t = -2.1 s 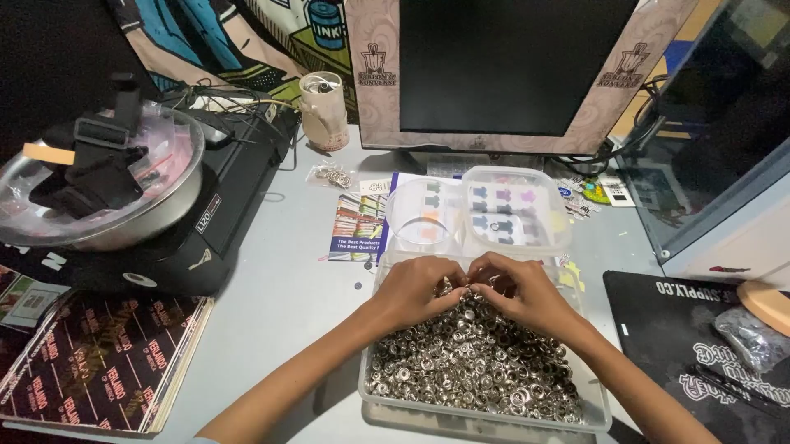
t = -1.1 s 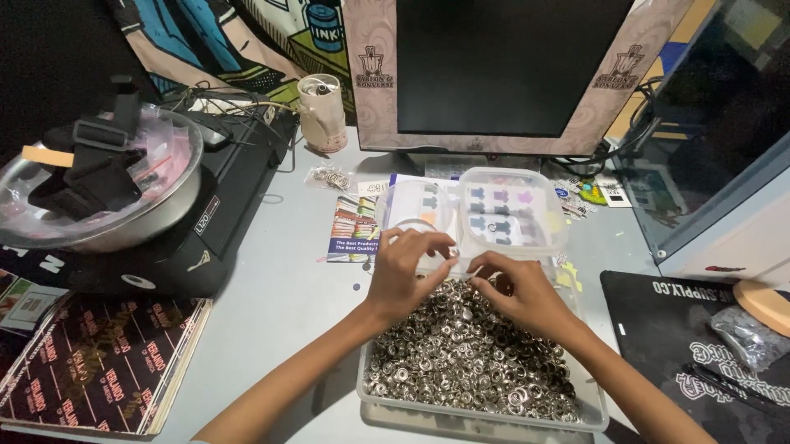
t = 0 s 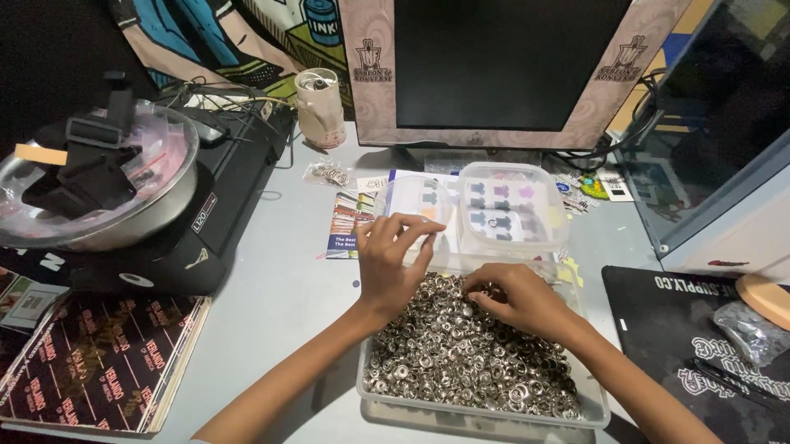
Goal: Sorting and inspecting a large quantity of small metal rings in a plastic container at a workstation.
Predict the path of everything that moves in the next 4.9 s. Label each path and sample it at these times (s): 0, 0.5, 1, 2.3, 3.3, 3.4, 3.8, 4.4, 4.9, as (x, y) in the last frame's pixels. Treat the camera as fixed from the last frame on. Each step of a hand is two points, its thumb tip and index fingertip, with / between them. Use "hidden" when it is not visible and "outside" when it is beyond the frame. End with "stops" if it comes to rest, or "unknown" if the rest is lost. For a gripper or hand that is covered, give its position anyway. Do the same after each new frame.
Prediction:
small metal ring: hidden hidden hidden hidden hidden (462, 338) (466, 283) (465, 287) (471, 281)
left hand: (430, 240)/(441, 229) (427, 238)/(434, 217) (461, 271)/(466, 264) (425, 240)/(431, 230) (450, 267)/(457, 262) (450, 270)/(457, 266) (461, 279)/(468, 269) (451, 281)/(468, 262) (467, 287)/(471, 265)
right hand: (469, 297)/(463, 289) (470, 315)/(465, 309) (473, 291)/(468, 291) (467, 297)/(460, 293) (472, 351)/(478, 352) (460, 344)/(457, 341) (469, 301)/(465, 285) (473, 305)/(470, 273) (476, 287)/(478, 270)

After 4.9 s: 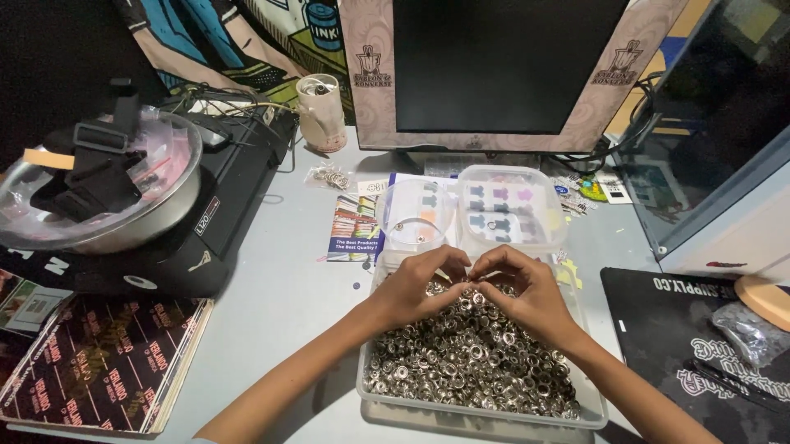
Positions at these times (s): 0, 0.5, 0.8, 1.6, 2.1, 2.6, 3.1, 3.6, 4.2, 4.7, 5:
pile of small metal rings: (469, 358) (469, 358) (469, 358) (469, 358) (449, 356) (469, 358) stops
left hand: (465, 287)/(469, 266) (464, 279)/(466, 260) (463, 283)/(467, 264) (462, 342)/(461, 328) (449, 311)/(454, 306) (443, 306)/(451, 303) (442, 298)/(457, 288) (454, 288)/(463, 275) (456, 292)/(466, 276) (450, 318)/(453, 302) (440, 303)/(445, 292)
right hand: (474, 288)/(475, 271) (475, 284)/(471, 275) (474, 287)/(470, 278) (496, 277)/(491, 258) (466, 373)/(451, 369) (515, 315)/(504, 304) (471, 312)/(464, 305) (471, 300)/(470, 297) (486, 281)/(476, 274) (494, 276)/(484, 266) (478, 323)/(468, 305)

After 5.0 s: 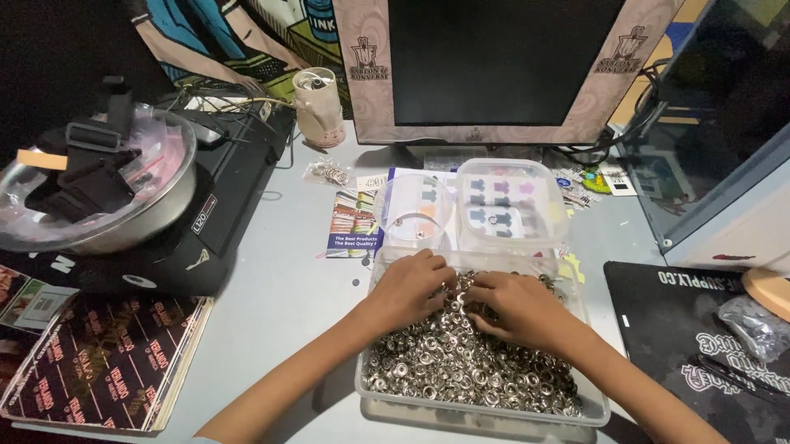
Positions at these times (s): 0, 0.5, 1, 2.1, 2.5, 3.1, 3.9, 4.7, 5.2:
left hand: (440, 299)/(444, 288) (448, 302)/(456, 288) (460, 284)/(461, 277) (441, 307)/(451, 297) (448, 310)/(452, 302) (460, 274)/(470, 265) (465, 281)/(463, 270) (458, 278)/(456, 270) (459, 280)/(464, 271)
right hand: (478, 319)/(468, 300) (481, 314)/(467, 306) (479, 287)/(471, 278) (517, 301)/(512, 288) (469, 346)/(488, 350) (468, 280)/(458, 275) (472, 283)/(465, 262) (472, 284)/(471, 265) (476, 275)/(478, 253)

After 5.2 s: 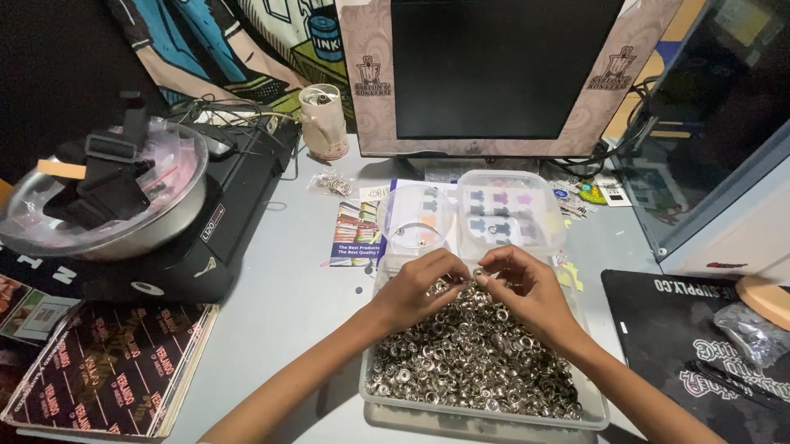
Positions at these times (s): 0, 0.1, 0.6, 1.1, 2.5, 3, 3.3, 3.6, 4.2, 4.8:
small metal ring: (478, 273) (477, 273) (466, 284) hidden hidden hidden hidden hidden hidden hidden
left hand: (460, 287)/(465, 278) (468, 293)/(470, 278) (458, 288)/(464, 278) (414, 236)/(421, 231) (450, 322)/(454, 303) (447, 318)/(454, 308) (445, 311)/(451, 309) (450, 314)/(452, 305) (447, 313)/(456, 300) (448, 308)/(456, 290)
right hand: (477, 283)/(478, 261) (478, 283)/(480, 265) (471, 299)/(470, 277) (474, 327)/(472, 319) (494, 273)/(501, 230) (466, 304)/(463, 292) (454, 351)/(453, 335) (467, 397)/(434, 391) (532, 302)/(511, 288) (492, 312)/(474, 299)

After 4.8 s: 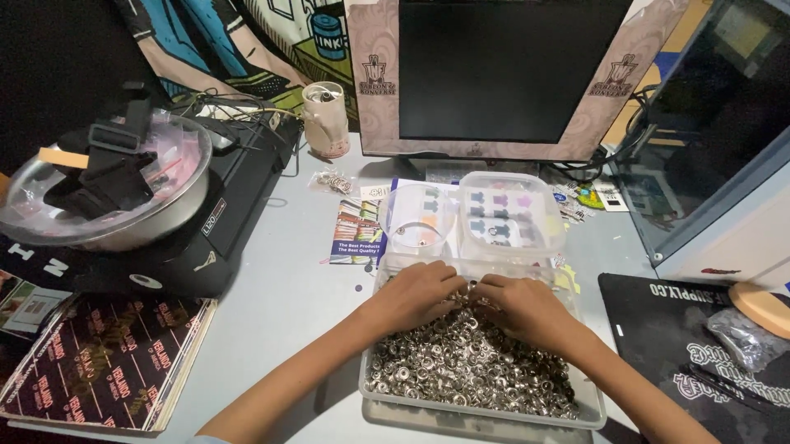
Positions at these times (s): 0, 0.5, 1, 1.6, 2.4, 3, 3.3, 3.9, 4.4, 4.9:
small metal ring: hidden (468, 299) (469, 290) (467, 283) hidden hidden hidden hidden hidden hidden
left hand: (448, 306)/(456, 289) (449, 294)/(451, 290) (460, 295)/(459, 287) (458, 284)/(448, 287) (417, 243)/(432, 238) (438, 290)/(452, 302) (434, 299)/(459, 284) (474, 393)/(423, 323) (471, 390)/(446, 317) (450, 326)/(448, 293)
right hand: (492, 312)/(473, 299) (471, 308)/(467, 292) (476, 293)/(471, 289) (473, 285)/(468, 277) (476, 296)/(465, 290) (521, 314)/(516, 294) (519, 333)/(525, 326) (488, 360)/(506, 356) (466, 352)/(459, 327) (477, 307)/(462, 286)

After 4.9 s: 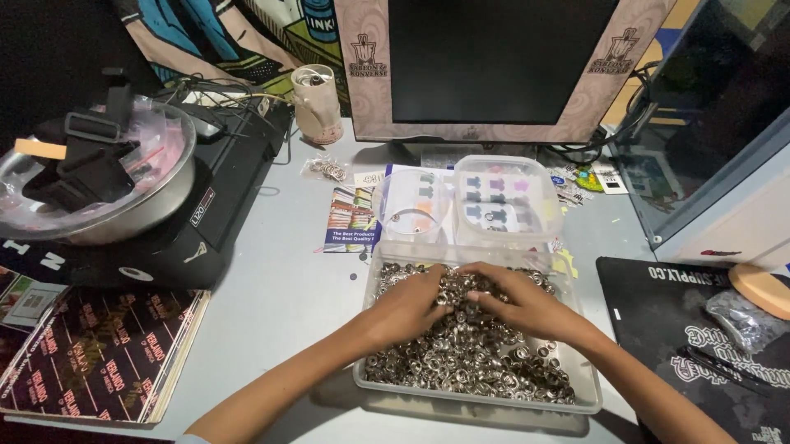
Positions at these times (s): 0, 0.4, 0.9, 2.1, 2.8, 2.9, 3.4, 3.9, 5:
left hand: (445, 313)/(443, 281) (426, 300)/(425, 267) (436, 293)/(423, 262) (433, 336)/(427, 316) (466, 365)/(426, 297) (464, 377)/(431, 295) (456, 339)/(448, 286) (447, 293)/(450, 271) (454, 292)/(458, 275)
right hand: (471, 294)/(456, 273) (509, 290)/(486, 272) (518, 294)/(516, 279) (511, 320)/(504, 313) (471, 334)/(488, 344) (464, 330)/(476, 342) (463, 297)/(455, 290) (477, 273)/(465, 273) (475, 279)/(473, 271)

